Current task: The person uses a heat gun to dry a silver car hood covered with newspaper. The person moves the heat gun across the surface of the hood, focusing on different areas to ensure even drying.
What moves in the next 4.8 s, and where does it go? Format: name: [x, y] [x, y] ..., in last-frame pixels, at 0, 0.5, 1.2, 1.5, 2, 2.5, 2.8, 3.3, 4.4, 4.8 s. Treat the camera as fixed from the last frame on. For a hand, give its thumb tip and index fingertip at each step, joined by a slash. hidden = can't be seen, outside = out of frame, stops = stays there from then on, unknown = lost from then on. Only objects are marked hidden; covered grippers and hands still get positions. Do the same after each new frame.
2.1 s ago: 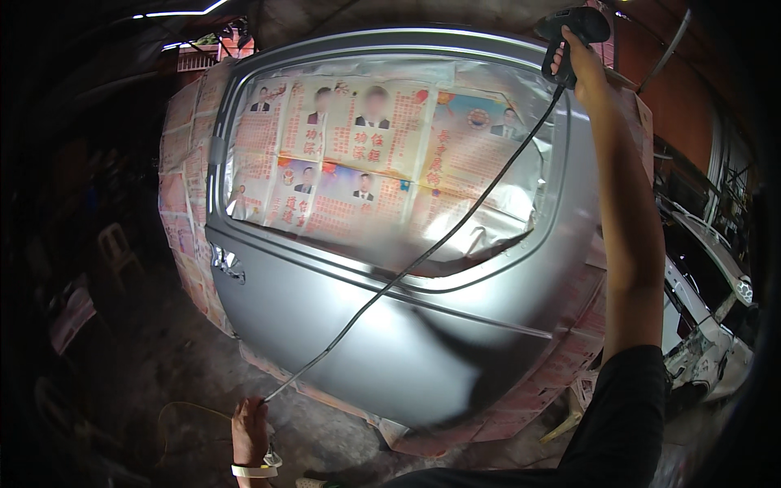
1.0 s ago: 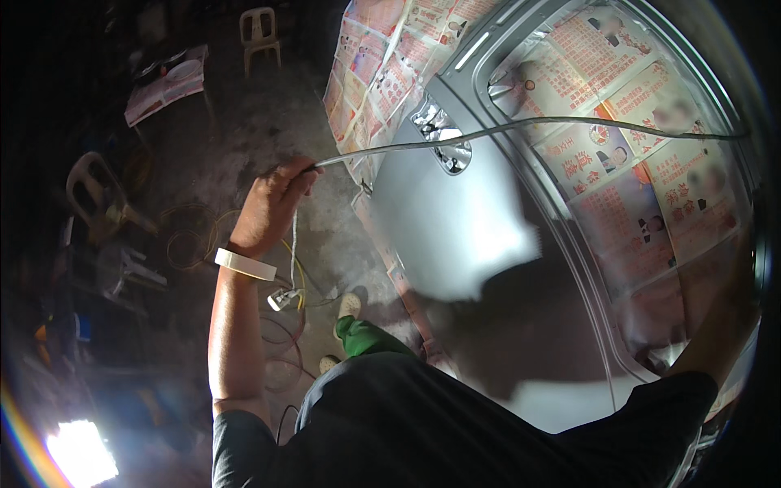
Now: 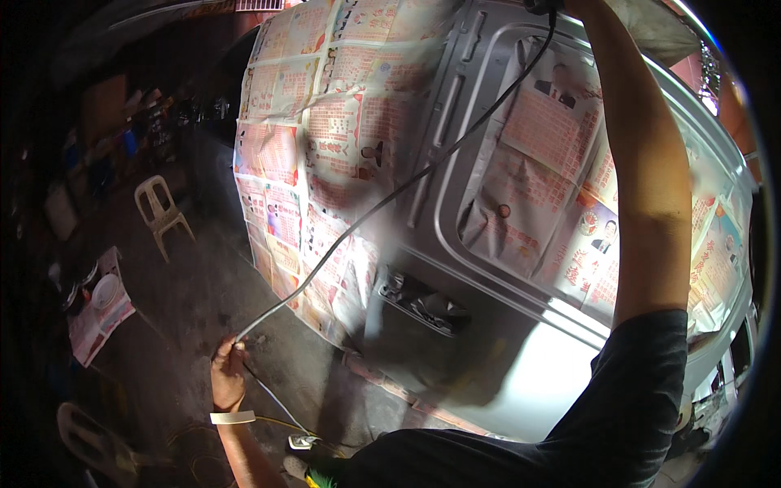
black heat gun: [544, 6] [454, 7] [370, 185] [361, 261] [422, 301] [345, 287] [323, 284] [316, 306] [336, 355] [329, 341]
black power cord: [400, 189] [369, 245] [317, 341] [311, 340] [331, 355] [315, 338] [317, 323] [305, 323] [275, 326] [278, 321]
left hand: [240, 348]/[240, 338] [201, 312]/[209, 311] [217, 309]/[223, 310] [233, 309]/[236, 312] [258, 301]/[260, 304] [265, 310]/[266, 313] [271, 313]/[268, 314] [268, 319]/[264, 320] [262, 325]/[262, 328] [260, 320]/[262, 322]
right hand: outside outside/[445, 1] [353, 215]/[375, 213] [335, 285]/[358, 291] [384, 312]/[391, 322] [309, 292]/[327, 296] [294, 292]/[313, 295] [286, 309]/[304, 317] [318, 357]/[330, 363] [305, 346]/[322, 350]

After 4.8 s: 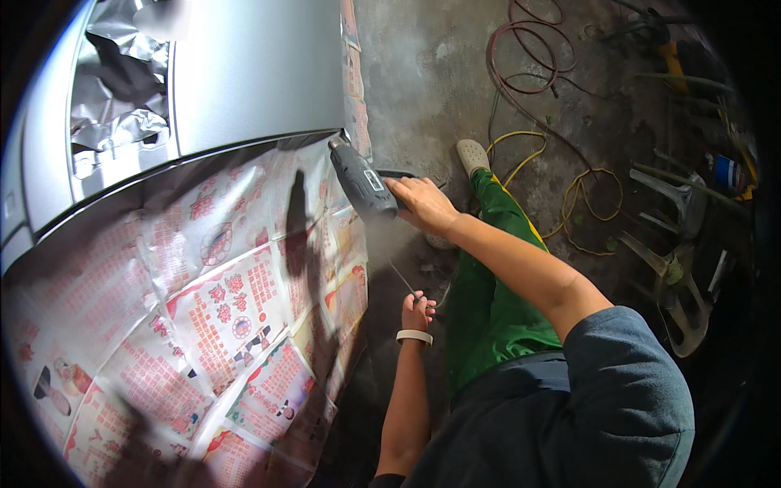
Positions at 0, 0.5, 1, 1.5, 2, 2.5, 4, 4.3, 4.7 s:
black heat gun: [364, 183] [302, 261] [369, 203] [387, 176] [412, 148] [419, 130] [432, 91] [452, 55] [433, 146]
black power cord: [400, 276] [397, 292] [397, 272] [396, 254] [395, 237] [405, 231] hidden [463, 213] hidden
left hand: [422, 297]/[422, 292] [420, 305]/[417, 302] [435, 301]/[433, 296] [457, 295]/[455, 289] [460, 281]/[455, 281] [466, 273]/[461, 277] [484, 237]/[481, 242] [458, 270]/[457, 271] [421, 291]/[423, 285]
right hand: [402, 210]/[386, 181] [360, 278]/[336, 249] [395, 229]/[393, 199] [397, 196]/[397, 181] [415, 162]/[412, 170] [431, 140]/[424, 147] [464, 97]/[465, 107] [463, 77]/[462, 91] [460, 165]/[451, 165]

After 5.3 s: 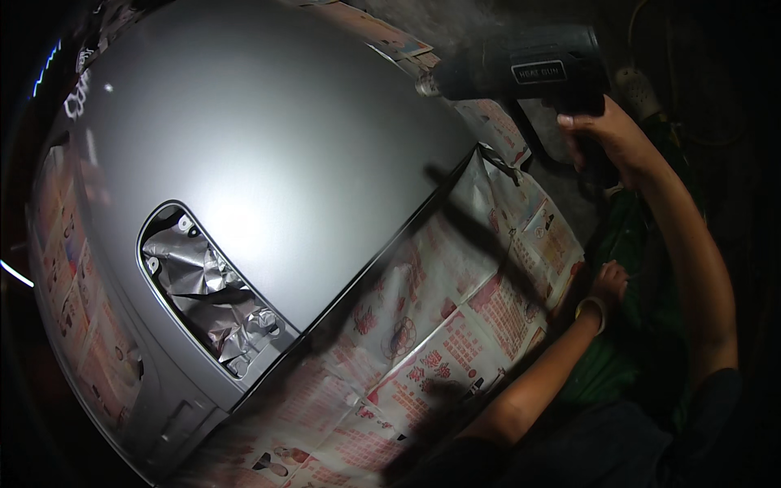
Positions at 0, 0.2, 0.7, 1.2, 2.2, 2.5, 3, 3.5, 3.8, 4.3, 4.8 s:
black heat gun: [527, 71] [525, 169] [462, 46] [417, 74] outside outside outside outside [495, 46] [436, 19] outside
black power cord: hidden hidden [642, 229] [652, 214] hidden hidden [457, 63] [541, 129] [578, 179] [529, 148] [511, 91]
left hand: [622, 284]/[624, 275] [622, 285]/[622, 274] [622, 283]/[616, 271] [647, 262]/[639, 257] [686, 169]/[664, 129] [661, 156]/[647, 151] [667, 149]/[657, 147] [678, 158]/[677, 166] [692, 185]/[691, 193] [693, 174]/[693, 183] [692, 149]/[693, 158]
right hand: [556, 119]/[562, 125] [573, 208]/[559, 189] [507, 106]/[520, 113] [475, 99]/[497, 107] [465, 7]/[480, 18] outside outside [441, 1]/[448, 7] [504, 49]/[512, 54] [445, 15]/[451, 26] outside

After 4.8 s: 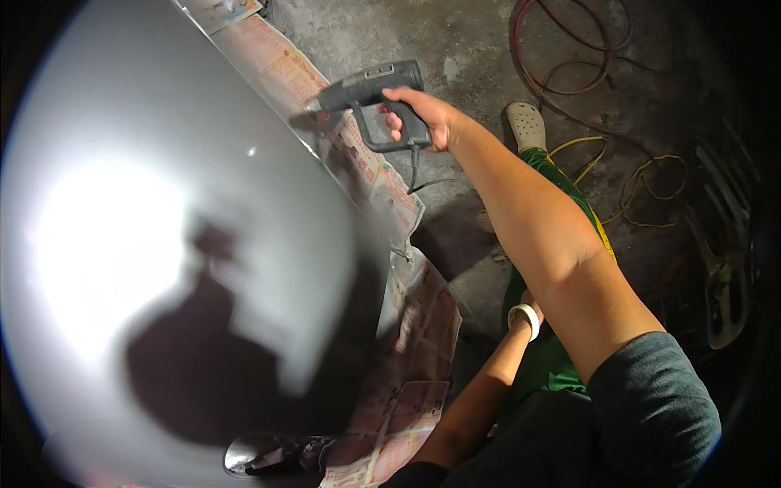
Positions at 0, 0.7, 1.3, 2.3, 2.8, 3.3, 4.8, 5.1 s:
black heat gun: [372, 87] [449, 244] [433, 415] outside outside outside outside hidden
black power cord: [425, 185] [471, 283] [501, 297] [474, 269] [466, 277] [459, 258] [436, 196] [395, 155]
left hand: [548, 295]/[547, 292] [532, 305]/[530, 295] [485, 316]/[490, 308] [485, 312]/[484, 303] [489, 310]/[484, 303] [480, 306]/[475, 305] [491, 260]/[480, 241] [461, 228]/[450, 210]
right hand: [384, 92]/[382, 110] [459, 249]/[460, 257] [450, 421]/[459, 411] outside outside outside outside unknown

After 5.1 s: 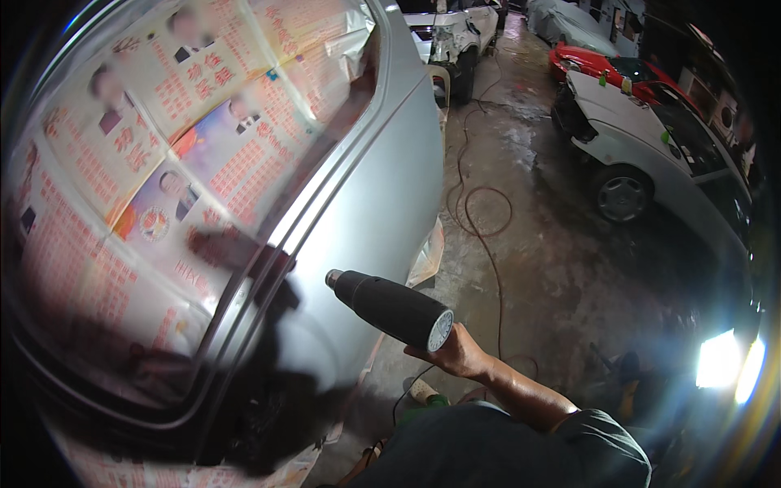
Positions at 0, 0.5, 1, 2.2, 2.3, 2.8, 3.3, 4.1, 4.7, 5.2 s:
black heat gun: [393, 311] [442, 240] [504, 172] [481, 58] [473, 40] outside [467, 35] outside [481, 114] [476, 58]
black power cord: [400, 395] [409, 366] [440, 328] [492, 205] [485, 194] [451, 110] [498, 129] [486, 114] [530, 157] [496, 154]
left hand: [397, 436]/[394, 431] [405, 407]/[402, 403] [438, 375]/[434, 373] [486, 258]/[484, 260] [490, 247]/[487, 250] [506, 187]/[502, 190] [524, 194]/[520, 194] [530, 192]/[524, 191] [533, 204]/[527, 200] [530, 213]/[524, 210]
right hand: [409, 353]/[410, 323] [452, 278]/[452, 262] [520, 198]/[512, 195] [499, 70]/[495, 70] [491, 52]/[488, 52] outside [486, 45]/[472, 41] [472, 12]/[468, 12] [498, 118]/[489, 115] [491, 78]/[487, 75]

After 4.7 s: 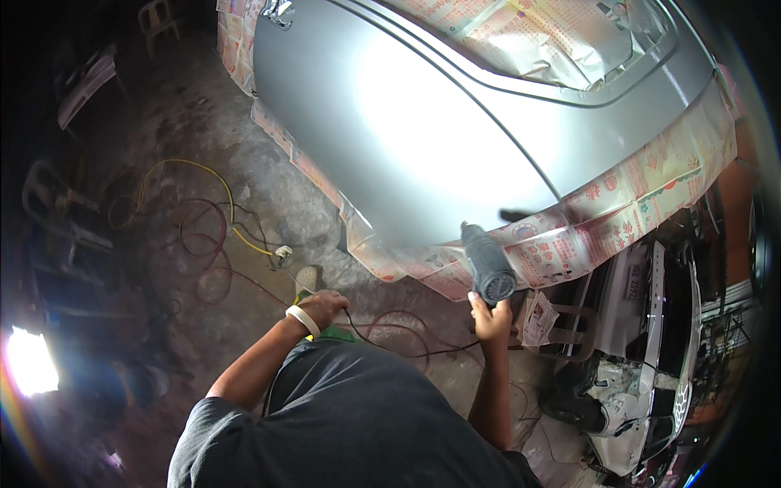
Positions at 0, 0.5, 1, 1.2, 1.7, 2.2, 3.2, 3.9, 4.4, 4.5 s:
black heat gun: [488, 264] [584, 262] [495, 276] [461, 279] [398, 279] [365, 282] [333, 257] [307, 238] [344, 262] [349, 269]
black power cord: [409, 355] [435, 313] [397, 342] [387, 349] [376, 367] [359, 364] [317, 358] [312, 363] [329, 343] [329, 342]
left hand: [336, 310]/[345, 308] [332, 311]/[340, 308] [321, 314]/[328, 314] [315, 322]/[322, 322] [300, 372]/[304, 368] [306, 391]/[307, 387] [308, 383]/[305, 377] stops
right hand: [476, 295]/[486, 285] [548, 290]/[553, 283] [471, 303]/[477, 299] [447, 303]/[457, 297] [391, 300]/[405, 288] [369, 299]/[376, 285] [336, 273]/[341, 261] [315, 253]/[319, 243] [345, 280]/[351, 268] [350, 286]/[357, 275]

